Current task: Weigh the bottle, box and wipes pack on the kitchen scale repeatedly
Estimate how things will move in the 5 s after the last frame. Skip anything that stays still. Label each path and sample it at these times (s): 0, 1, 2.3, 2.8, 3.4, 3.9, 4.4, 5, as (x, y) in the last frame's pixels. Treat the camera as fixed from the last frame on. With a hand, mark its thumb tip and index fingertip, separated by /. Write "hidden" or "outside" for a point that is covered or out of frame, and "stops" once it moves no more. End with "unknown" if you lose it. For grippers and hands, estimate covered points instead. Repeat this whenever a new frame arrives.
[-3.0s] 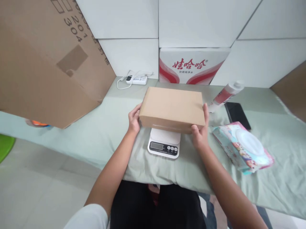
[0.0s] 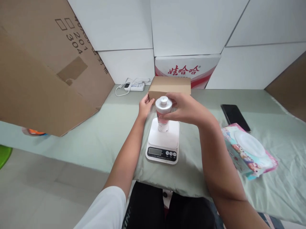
white bottle with pink label: (163, 114) (164, 117) (198, 97) (211, 98) stops
pink and teal wet wipes pack: (249, 150) (249, 150) (249, 150) (249, 150) (249, 150) (231, 150) (155, 127) (152, 127)
right hand: (163, 118)/(168, 110) (176, 112)/(178, 104) (199, 93)/(202, 89) (210, 92)/(217, 89) (224, 123)/(242, 105) (226, 143)/(224, 125) (162, 131)/(148, 110) (162, 131)/(147, 118)

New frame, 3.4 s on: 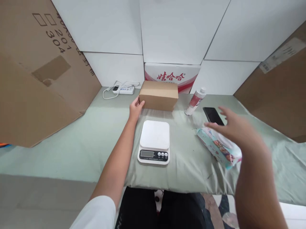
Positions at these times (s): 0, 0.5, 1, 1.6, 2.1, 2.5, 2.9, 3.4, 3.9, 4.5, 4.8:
pink and teal wet wipes pack: (220, 145) (212, 145) (149, 128) (145, 129) (146, 131) (147, 131) (148, 130) (148, 130) (147, 128) (150, 129) (151, 130)
right hand: (206, 122)/(219, 108) (208, 140)/(206, 125) (154, 132)/(139, 113) (154, 132)/(139, 121) (150, 138)/(139, 120) (150, 138)/(143, 120) (151, 137)/(145, 122) (151, 136)/(145, 122) (150, 137)/(144, 121) (152, 137)/(145, 121) (154, 138)/(146, 121)

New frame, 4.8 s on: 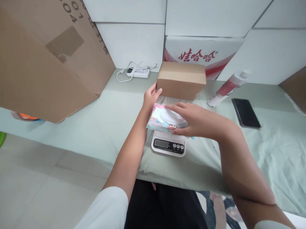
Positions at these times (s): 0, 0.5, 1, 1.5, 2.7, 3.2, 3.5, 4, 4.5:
pink and teal wet wipes pack: (170, 120) (172, 120) (172, 120) (172, 120) (173, 120) (173, 120) (179, 116) (206, 109) (232, 117)
left hand: (163, 87)/(159, 80) (164, 89)/(159, 82) (166, 89)/(161, 81) (165, 88)/(161, 81) (165, 88)/(162, 80) (163, 87)/(160, 80) (149, 80)/(151, 78) (180, 92)/(181, 101) (203, 107)/(199, 113)
right hand: (173, 130)/(164, 109) (191, 117)/(189, 93) (186, 124)/(183, 103) (204, 113)/(193, 107) (177, 136)/(179, 110) (177, 132)/(179, 109) (184, 121)/(188, 105) (216, 109)/(214, 97) (235, 118)/(242, 103)

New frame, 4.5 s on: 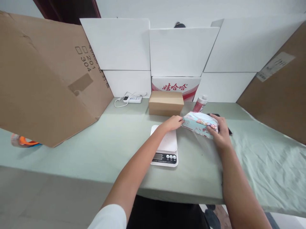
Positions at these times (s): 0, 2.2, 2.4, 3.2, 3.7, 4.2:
white bottle with pink label: (199, 105) hidden (169, 118) (163, 122) (162, 123) (193, 98)
left hand: (184, 121)/(182, 127) (151, 115)/(149, 108) stops

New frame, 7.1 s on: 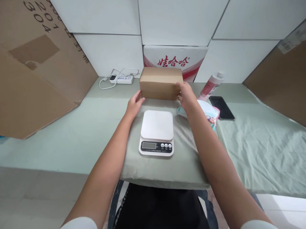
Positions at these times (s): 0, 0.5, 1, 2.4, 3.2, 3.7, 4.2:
small brown cardboard box: (161, 83) (164, 73) (171, 109) (157, 121) (158, 119) (157, 119) (155, 118)
left hand: (144, 99)/(143, 91) (135, 95)/(135, 89) (129, 136)/(130, 128) (116, 138)/(121, 134) (117, 138)/(121, 134) (120, 137)/(122, 129) (121, 137)/(122, 129)
right hand: (173, 82)/(177, 82) (180, 79)/(188, 72) (188, 128)/(204, 115) (184, 135)/(189, 121) (189, 134)/(190, 120) (185, 134)/(190, 113) (184, 134)/(188, 113)

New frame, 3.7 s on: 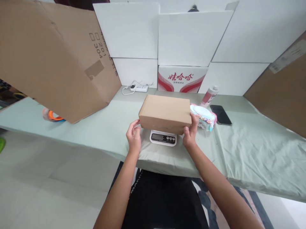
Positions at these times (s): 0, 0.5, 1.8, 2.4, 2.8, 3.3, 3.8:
small brown cardboard box: (165, 114) (164, 113) (163, 110) (165, 94) stops
left hand: (139, 127)/(140, 121) (139, 127)/(140, 121) (137, 121)/(136, 116) (149, 100)/(150, 96) (148, 100)/(146, 95) (176, 106)/(178, 104) (189, 108)/(185, 112)
right hand: (185, 127)/(189, 113) (184, 126)/(188, 113) (182, 126)/(185, 113) (173, 94)/(176, 90) (183, 88)/(183, 87) (199, 121)/(213, 109) (198, 123)/(210, 110)

